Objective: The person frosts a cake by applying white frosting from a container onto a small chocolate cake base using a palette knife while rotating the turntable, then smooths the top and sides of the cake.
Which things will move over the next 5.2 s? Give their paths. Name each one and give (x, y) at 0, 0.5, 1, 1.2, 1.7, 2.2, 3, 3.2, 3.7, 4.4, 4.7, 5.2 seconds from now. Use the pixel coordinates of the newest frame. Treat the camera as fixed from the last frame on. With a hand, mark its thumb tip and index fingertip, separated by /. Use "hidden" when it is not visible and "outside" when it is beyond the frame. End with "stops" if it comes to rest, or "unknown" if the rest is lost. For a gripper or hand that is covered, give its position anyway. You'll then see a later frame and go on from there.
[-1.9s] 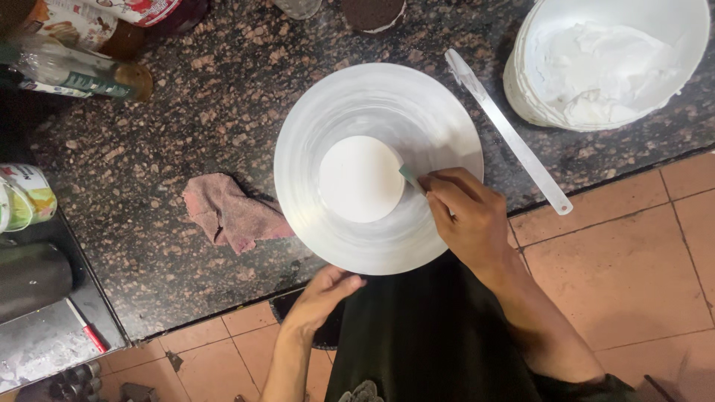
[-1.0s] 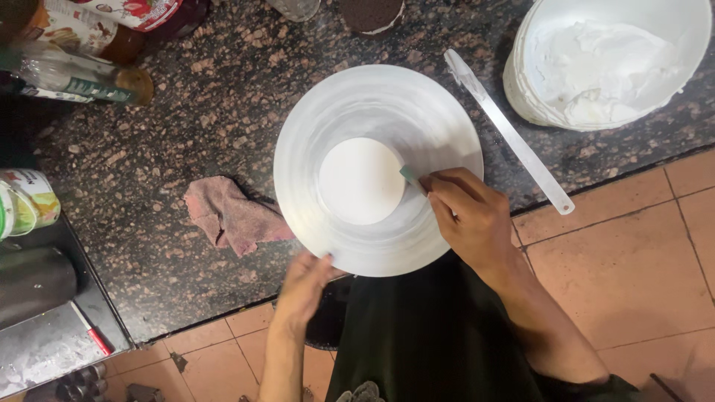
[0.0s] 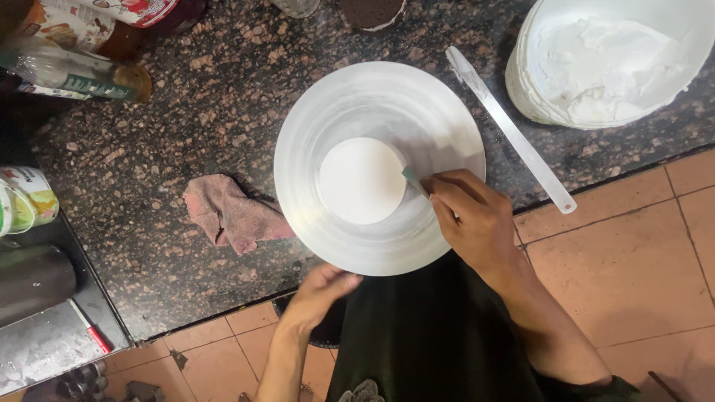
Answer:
small plastic scraper card: (414, 180) (415, 183) (415, 185) (414, 186) (417, 188) (420, 200) outside outside outside outside stops
long steel palette knife: (511, 130) (511, 130) (511, 130) (511, 130) (511, 130) (511, 130) (511, 130) (511, 130) (511, 130) (511, 130) (511, 130) (543, 146)
left hand: (346, 268)/(353, 254) (343, 269)/(349, 252) (325, 254)/(333, 240) (345, 274)/(354, 260) (328, 257)/(337, 244) (320, 248)/(329, 234) (459, 252)/(462, 231) (543, 217)/(547, 200) (623, 171)/(628, 161) (592, 189)/(598, 180) (513, 230)/(521, 224) (354, 246)/(358, 238)
right hand: (434, 190)/(433, 189) (434, 194)/(434, 190) (433, 195)/(432, 192) (431, 198)/(429, 192) (435, 199)/(434, 194) (440, 207)/(441, 203) outside outside outside (613, 158)/(626, 155) (537, 171)/(550, 148) (551, 170)/(565, 158)

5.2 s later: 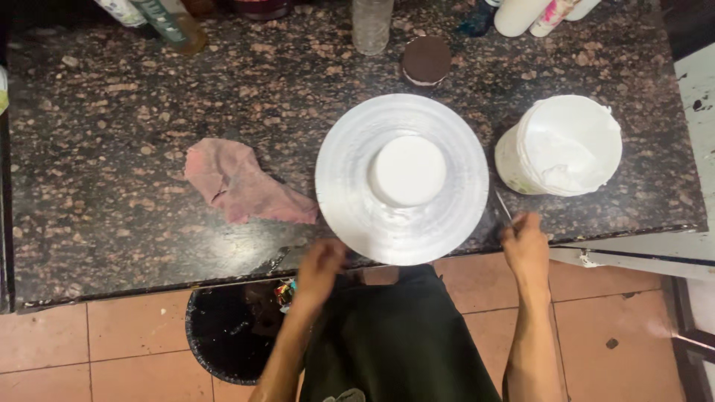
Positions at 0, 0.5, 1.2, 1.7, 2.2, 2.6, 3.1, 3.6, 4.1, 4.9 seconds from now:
round metal cake turntable with white frosted cake: (402, 179) (402, 179) (402, 179) (397, 178) (385, 181) (394, 187) (393, 187) (394, 184) (394, 182) (400, 179)
long steel palette knife: (504, 208) (487, 204) (326, 280) (490, 206) (474, 212) (469, 217) (453, 218) (449, 217) (447, 216) (541, 184)
pink cloth rag: (240, 184) (247, 183) (251, 236) (259, 207) stops
left hand: (338, 249)/(341, 243) (260, 198)/(256, 192) (240, 229)/(227, 233) (319, 195)/(303, 172) (426, 284)/(429, 272) (475, 248)/(474, 220) (465, 254)/(469, 231) (463, 253)/(467, 231) (463, 252)/(466, 231) (463, 260)/(474, 246)
right hand: (508, 226)/(518, 220) (469, 260)/(467, 245) (354, 299)/(351, 301) (485, 252)/(482, 225) (479, 224)/(472, 203) (477, 238)/(474, 198) (469, 251)/(461, 207) (466, 253)/(457, 206) (465, 250)/(457, 204) (535, 212)/(546, 178)

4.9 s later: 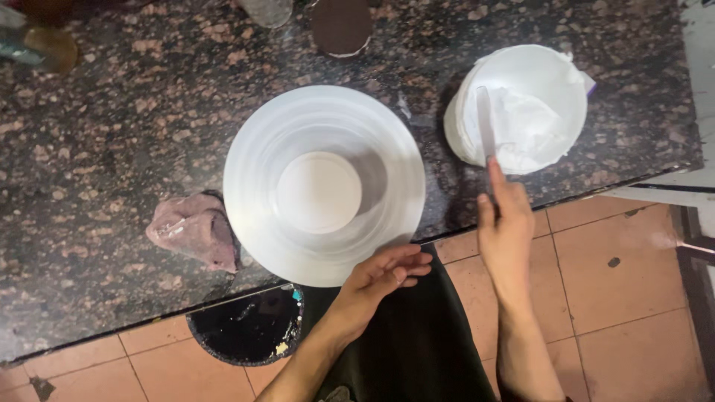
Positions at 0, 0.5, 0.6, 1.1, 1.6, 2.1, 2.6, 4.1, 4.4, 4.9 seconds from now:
round metal cake turntable with white frosted cake: (324, 185) (324, 185) (324, 185) (321, 187) (300, 195) (308, 195) (314, 192) stops
long steel palette knife: (490, 162) (481, 219) (485, 214) (463, 212) (427, 233) (384, 219) (379, 218) (374, 226) (373, 229) (351, 240)
left hand: (401, 270)/(418, 247) (392, 277)/(407, 266) (382, 280)/(399, 274) (267, 258)/(275, 244) (374, 299)/(384, 286) (412, 267)/(415, 226) (413, 270)/(419, 237) (410, 274)/(409, 232) (409, 274)/(409, 232) (394, 278)/(396, 239)
right hand: (484, 197)/(493, 157) (479, 252)/(485, 217) (481, 248)/(485, 212) (463, 215)/(458, 179) (431, 242)/(420, 206) (424, 256)/(396, 223) (420, 256)/(390, 222) (415, 259)/(383, 226) (414, 258)/(382, 226) (395, 268)/(364, 241)

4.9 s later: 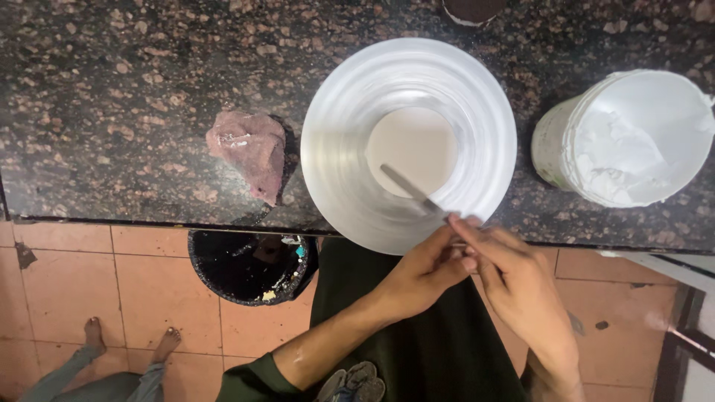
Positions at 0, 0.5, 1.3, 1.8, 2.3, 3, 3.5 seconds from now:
round metal cake turntable with white frosted cake: (409, 146) (425, 147) (435, 146) (417, 145) (408, 139) stops
long steel palette knife: (440, 212) (631, 226) (662, 249) (446, 208) (329, 217) (288, 204) (280, 132)
pink cloth rag: (249, 151) (249, 151) (249, 151) (249, 151) (236, 133) (205, 139) (168, 120)
left hand: (468, 263)/(475, 225) (472, 272)/(487, 264) (466, 247)/(476, 236) (380, 226)/(386, 217) (260, 155)/(253, 123) (207, 142)/(193, 149) (270, 208)/(271, 201)
right hand: (476, 254)/(457, 217) (632, 236)/(642, 200) (644, 290)/(662, 263) (462, 249)/(458, 211) (346, 236)/(340, 247) (315, 226)/(316, 237) (306, 231)/(299, 204)

